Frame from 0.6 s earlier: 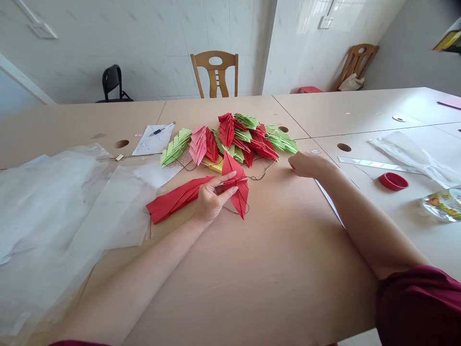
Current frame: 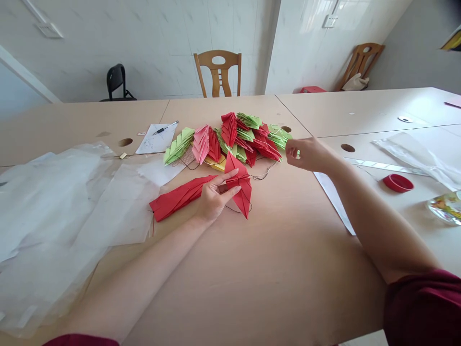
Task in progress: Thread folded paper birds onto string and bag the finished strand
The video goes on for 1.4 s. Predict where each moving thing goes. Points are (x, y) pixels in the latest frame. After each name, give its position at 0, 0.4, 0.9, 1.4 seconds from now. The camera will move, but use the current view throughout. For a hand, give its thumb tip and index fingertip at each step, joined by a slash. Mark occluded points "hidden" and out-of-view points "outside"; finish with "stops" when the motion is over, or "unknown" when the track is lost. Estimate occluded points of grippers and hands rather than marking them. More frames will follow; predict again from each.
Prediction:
thin dark string with needle: (262, 177) (253, 179) (249, 184) (250, 185)
right hand: (291, 159)/(288, 159) (260, 181)/(259, 184) (257, 187)/(256, 190) (257, 187)/(254, 191)

